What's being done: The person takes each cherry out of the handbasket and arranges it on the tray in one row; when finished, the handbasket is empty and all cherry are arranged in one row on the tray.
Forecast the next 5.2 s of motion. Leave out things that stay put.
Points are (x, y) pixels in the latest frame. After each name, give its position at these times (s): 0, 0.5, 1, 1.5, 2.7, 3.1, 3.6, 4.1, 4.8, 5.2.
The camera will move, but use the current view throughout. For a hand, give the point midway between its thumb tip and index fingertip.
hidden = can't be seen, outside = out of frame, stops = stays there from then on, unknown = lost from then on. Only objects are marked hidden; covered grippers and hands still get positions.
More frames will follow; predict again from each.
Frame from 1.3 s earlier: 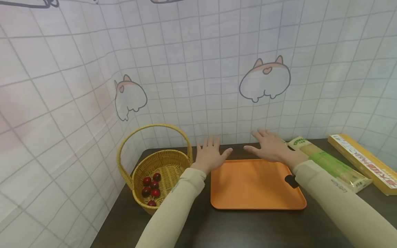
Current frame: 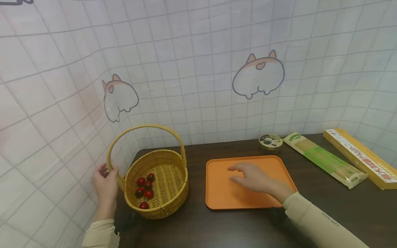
yellow wicker handbasket: (156, 183) (161, 181) (168, 177) (170, 176) stops
red cherry: (144, 206) (144, 206) (144, 206) (144, 206) (156, 195) (160, 195) (168, 187) (177, 179) (204, 159) (214, 161)
left hand: (114, 163) (134, 171) (143, 171) stops
right hand: (227, 171) (216, 172) (189, 171) (170, 183) (160, 194) (164, 195) (169, 186) (177, 179) (202, 159) (212, 161)

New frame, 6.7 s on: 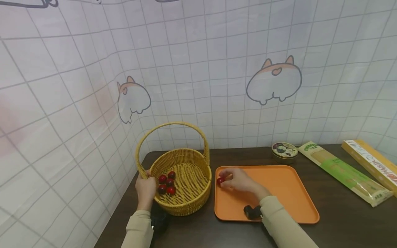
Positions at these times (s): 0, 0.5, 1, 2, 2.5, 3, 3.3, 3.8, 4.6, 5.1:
red cherry: (171, 191) (171, 191) (171, 191) (171, 191) (172, 191) (175, 191) (178, 192) (186, 185) (204, 177) (223, 173)
right hand: (219, 178) (213, 169) (196, 177) (174, 187) (172, 188) (176, 192) (177, 192) (183, 184) (200, 177) (218, 172)

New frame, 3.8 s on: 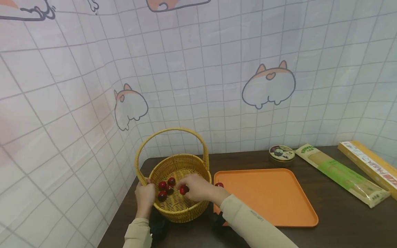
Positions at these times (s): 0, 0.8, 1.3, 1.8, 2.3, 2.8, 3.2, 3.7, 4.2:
red cherry: (184, 190) (202, 182) (221, 177) (229, 176) (231, 180) (230, 183) (229, 186) stops
right hand: (182, 189) (198, 182) (216, 177) (225, 175) (228, 179) (226, 182) stops

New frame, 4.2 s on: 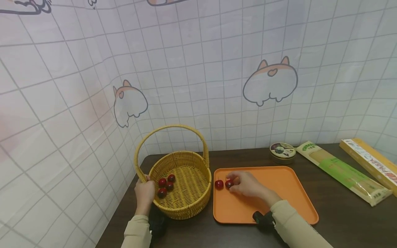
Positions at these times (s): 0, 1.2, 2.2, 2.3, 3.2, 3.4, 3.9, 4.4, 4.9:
red cherry: (162, 193) (162, 193) (162, 193) (162, 193) (164, 196) (164, 196) (171, 196) (182, 186) (196, 180)
right hand: (226, 181) (194, 176) (167, 185) (166, 187) (164, 197) (165, 199) (171, 197) (179, 184) (194, 177)

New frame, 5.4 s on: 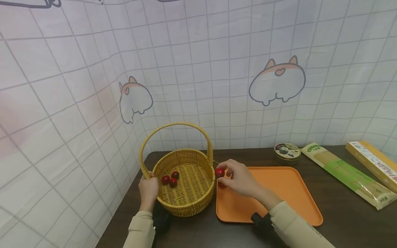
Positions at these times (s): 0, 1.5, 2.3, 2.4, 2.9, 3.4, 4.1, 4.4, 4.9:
red cherry: (220, 172) (245, 177) (244, 182) stops
right hand: (217, 172) (241, 176) (240, 181) (240, 181) (241, 181) (241, 181) (243, 177) (242, 169) (219, 173)

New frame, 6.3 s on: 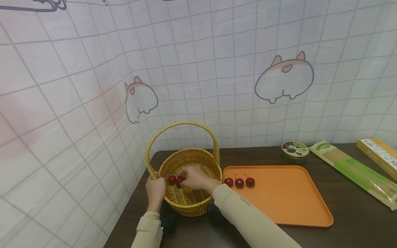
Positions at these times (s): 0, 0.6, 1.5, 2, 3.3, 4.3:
red cherry: (179, 182) (180, 184) (186, 189) (195, 184) (249, 166) (265, 176)
right hand: (180, 178) (178, 184) (184, 190) (192, 184) (245, 167) (260, 175)

